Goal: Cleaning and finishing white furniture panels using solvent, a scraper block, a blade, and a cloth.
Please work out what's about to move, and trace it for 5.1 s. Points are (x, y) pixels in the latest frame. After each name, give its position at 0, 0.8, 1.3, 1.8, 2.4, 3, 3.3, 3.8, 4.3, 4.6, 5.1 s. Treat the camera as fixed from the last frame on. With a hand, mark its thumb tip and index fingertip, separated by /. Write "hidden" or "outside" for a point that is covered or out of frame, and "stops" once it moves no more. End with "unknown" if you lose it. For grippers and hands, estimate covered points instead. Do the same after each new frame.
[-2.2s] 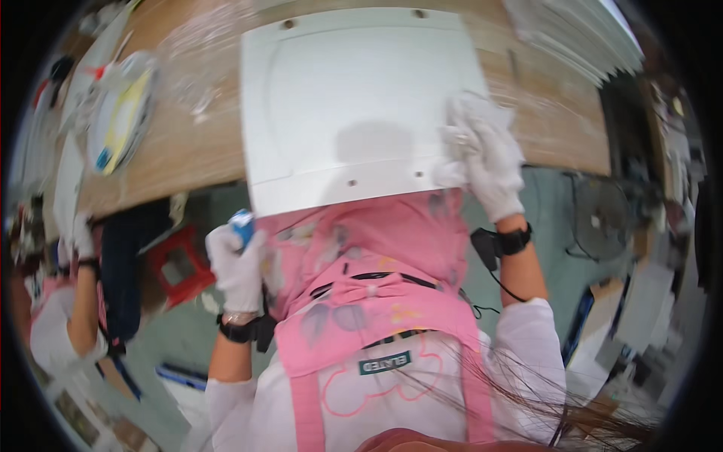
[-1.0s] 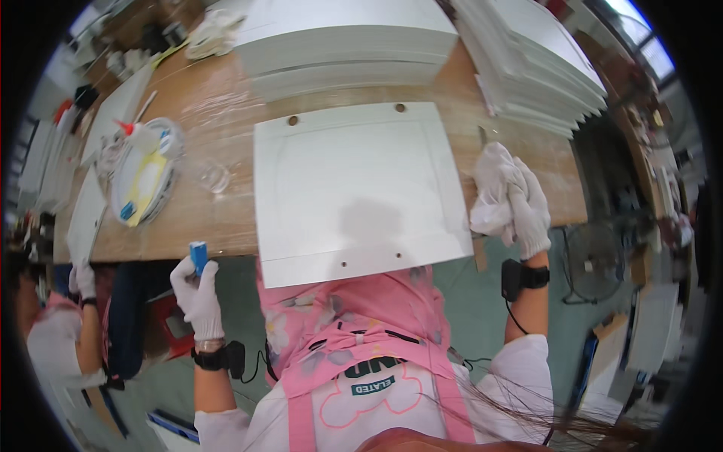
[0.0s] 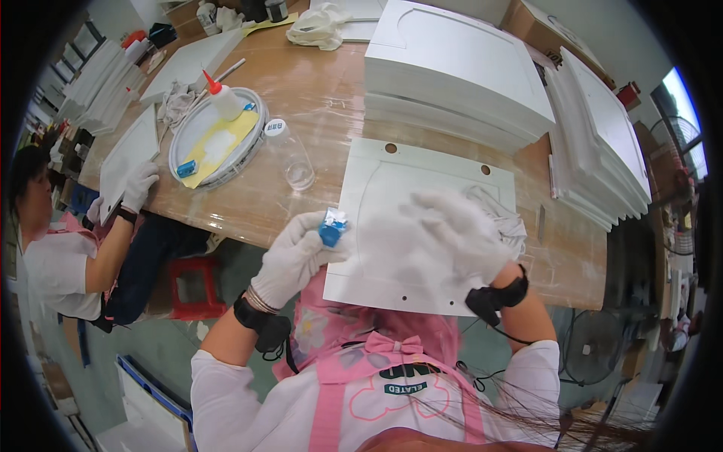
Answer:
white cabinet door panel with hinge holes: (412, 226) (412, 226) (416, 233) (407, 228) (385, 239) stops
blue scraper block: (332, 228) (387, 155) (387, 155) (392, 157) (394, 144) (385, 145) (395, 142) (408, 141) (412, 145) (409, 146) (423, 142)
left hand: (315, 230)/(329, 216) (302, 257)/(304, 252) (330, 274)/(337, 281) (337, 283)/(344, 283) (314, 262)/(318, 266) (393, 278)/(387, 264) (396, 276)/(396, 269) (395, 276)/(400, 281) (395, 275)/(400, 270) (405, 284)/(411, 276) (407, 287)/(410, 278)
right hand: (426, 223)/(419, 197) (395, 156)/(383, 143) (383, 163)/(392, 143) (389, 163)/(396, 145) (404, 142)/(391, 140) (385, 149)/(395, 133) (390, 150)/(406, 129) (398, 153)/(420, 128) (399, 156)/(428, 131) (397, 156)/(429, 133) (440, 150)/(428, 133)

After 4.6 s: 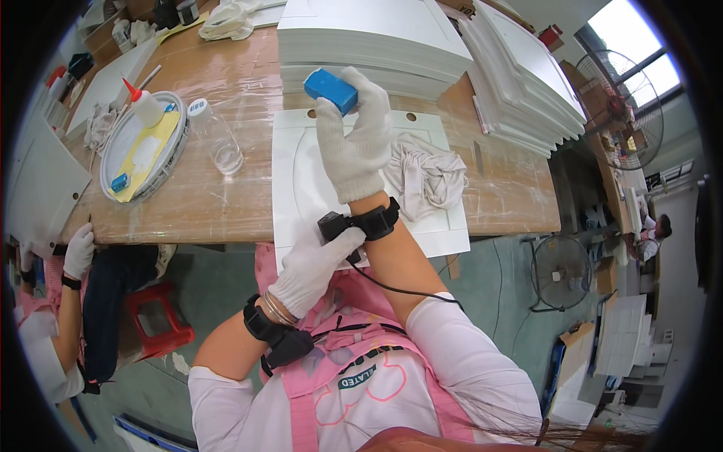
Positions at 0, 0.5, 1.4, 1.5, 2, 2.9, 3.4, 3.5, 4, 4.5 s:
white cabinet door panel with hinge holes: (322, 186) (322, 186) (322, 186) (322, 186) (344, 180) stops
blue scraper block: (330, 90) (344, 90) (347, 131) (342, 139) (335, 123) (313, 127) stops
left hand: (357, 234)/(361, 227) (359, 236)/(361, 229) (249, 183)/(270, 182) (236, 193)/(255, 189) (277, 252)/(286, 255) (298, 258)/(309, 263) stops
right hand: (320, 102)/(348, 74) (361, 93)/(347, 82) (361, 125)/(345, 126) (354, 134)/(339, 137) (339, 121)/(340, 116) (321, 133)/(309, 116) (317, 137)/(303, 121) (314, 136)/(302, 120) (311, 135)/(300, 121) (318, 135)/(304, 119)

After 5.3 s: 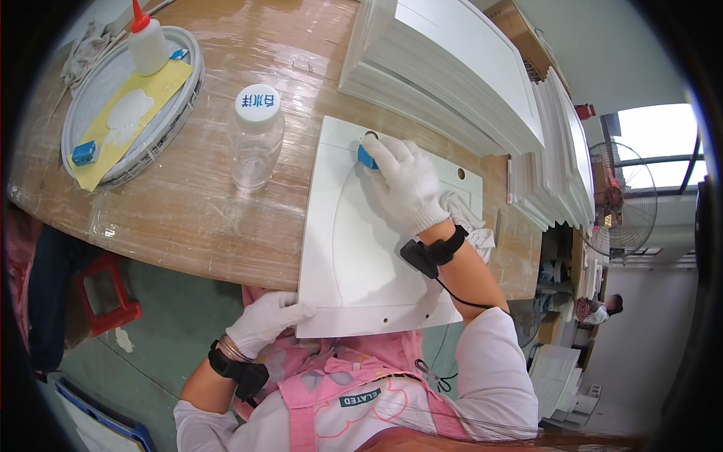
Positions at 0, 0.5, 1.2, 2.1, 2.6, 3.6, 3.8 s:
blue scraper block: (367, 156) (367, 158) (374, 157) (372, 160) (345, 234) (169, 186) (155, 139)
white wiping cloth: (469, 221) (469, 221) (469, 221) (469, 221) (469, 221) (452, 226) (451, 233)
left hand: (311, 307)/(316, 311) (307, 310)/(314, 307) (306, 305)/(313, 306) (312, 304)/(317, 304) (305, 281)/(278, 238) (192, 188)/(162, 174) (167, 139)/(142, 142)
right hand: (370, 168)/(367, 147) (372, 171)/(366, 147) (373, 170)/(370, 149) (378, 166)/(374, 142) (371, 212)/(322, 231) (466, 245)/(457, 253) (479, 250)/(469, 255)

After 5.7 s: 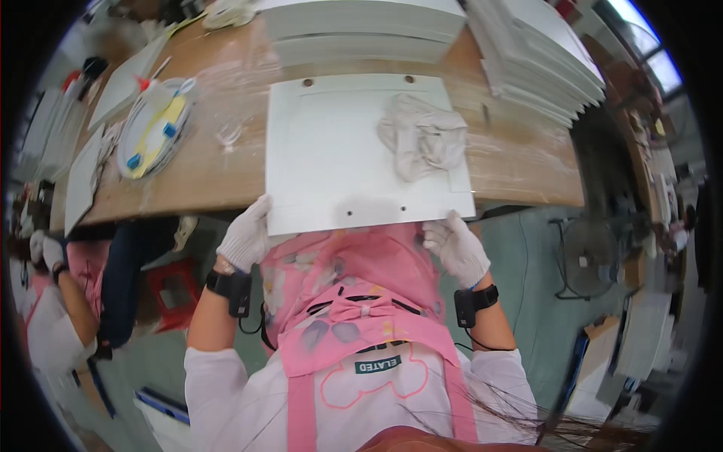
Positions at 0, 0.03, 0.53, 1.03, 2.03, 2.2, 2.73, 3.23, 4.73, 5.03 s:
white cabinet door panel with hinge holes: (365, 153) (367, 151) (359, 154) (359, 155) (363, 151) (368, 154) (368, 150) (354, 160) (550, 50) (563, 26)
white wiping cloth: (424, 137) (424, 137) (424, 137) (424, 137) (424, 137) (424, 137) (424, 137) (424, 137) (524, 121) (524, 121)
left hand: (265, 195)/(287, 194) (267, 194)/(288, 192) (263, 192)/(286, 195) (264, 190)/(289, 196) (258, 188)/(285, 194) (254, 189)/(282, 197) (269, 188)/(284, 189) (271, 216)/(282, 209) (249, 116)/(298, 122) (225, 138)/(256, 138)
right hand: (452, 210)/(434, 218) (453, 209)/(434, 216) (445, 203)/(430, 207) (439, 203)/(425, 206) (440, 205)/(425, 206) (437, 205)/(421, 206) (436, 209)/(419, 219) (406, 159)/(390, 134) (630, 123)/(613, 98) (600, 55)/(593, 46)

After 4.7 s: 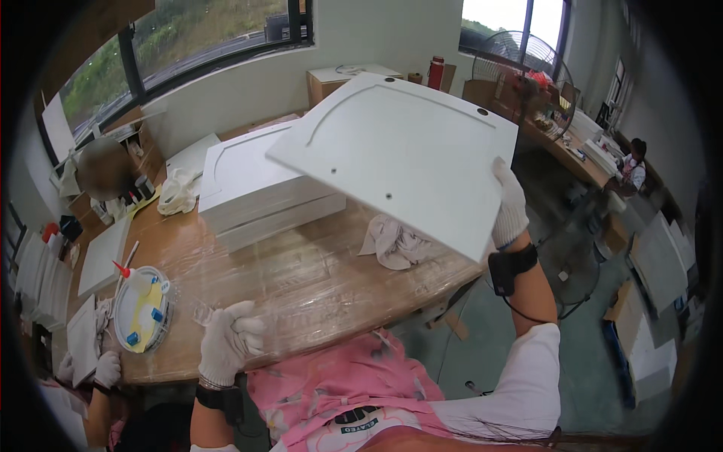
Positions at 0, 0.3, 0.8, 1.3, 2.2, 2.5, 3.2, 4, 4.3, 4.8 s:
white cabinet door panel with hinge holes: (407, 153) (420, 110) (411, 115) stops
white cabinet door panel: (249, 164) (249, 164) (249, 164) (268, 163) (297, 274) (300, 322) (322, 325) (312, 324) stops
white wiping cloth: (398, 242) (398, 242) (398, 242) (398, 242) (398, 242) (395, 241) (399, 234) (353, 285) (293, 300) (311, 299)
left hand: (212, 307)/(246, 306) (201, 324)/(222, 321) (209, 326)/(226, 323) (203, 350)/(219, 344) (224, 352)/(232, 336) (225, 394)/(231, 375) (259, 381)/(262, 369) (260, 374)/(282, 368) (262, 377)/(294, 373) (245, 373)/(286, 363)
right hand: (489, 159)/(467, 152) (454, 114)/(447, 110) (409, 110)/(415, 109) (277, 192)/(273, 178) (357, 294)/(339, 274) (397, 223)/(403, 211) (392, 228)/(385, 221) (358, 229)/(349, 223) (296, 319)/(291, 284) (306, 304)/(303, 290)

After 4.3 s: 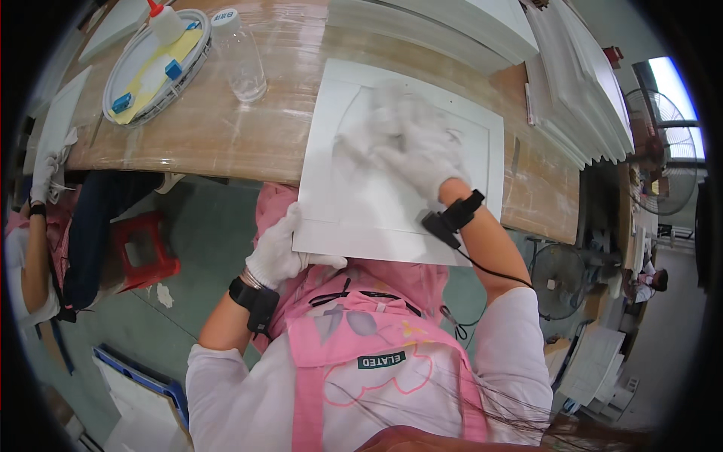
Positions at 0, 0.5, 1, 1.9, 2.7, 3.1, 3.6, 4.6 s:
white wiping cloth: (395, 127) (424, 142) (445, 190) (447, 164) (433, 183) (455, 157) (548, 191) (540, 183)
clear solvent bottle with white cap: (239, 56) (239, 56) (239, 56) (239, 56) (239, 56) (239, 56) (239, 56) (474, 145)
left hand: (291, 202)/(331, 212) (272, 190)/(329, 195) (277, 198)/(295, 196) (320, 207)/(328, 202) (295, 192)/(292, 179) (303, 200)/(290, 195) (237, 113)/(205, 95) (438, 152)/(461, 124)
right hand: (383, 151)/(402, 106) (415, 143)/(416, 123) (443, 193)/(428, 171) (465, 165)/(454, 145) (444, 189)/(431, 173) (462, 156)/(459, 144) (555, 181)/(557, 166) (508, 152)/(509, 156)

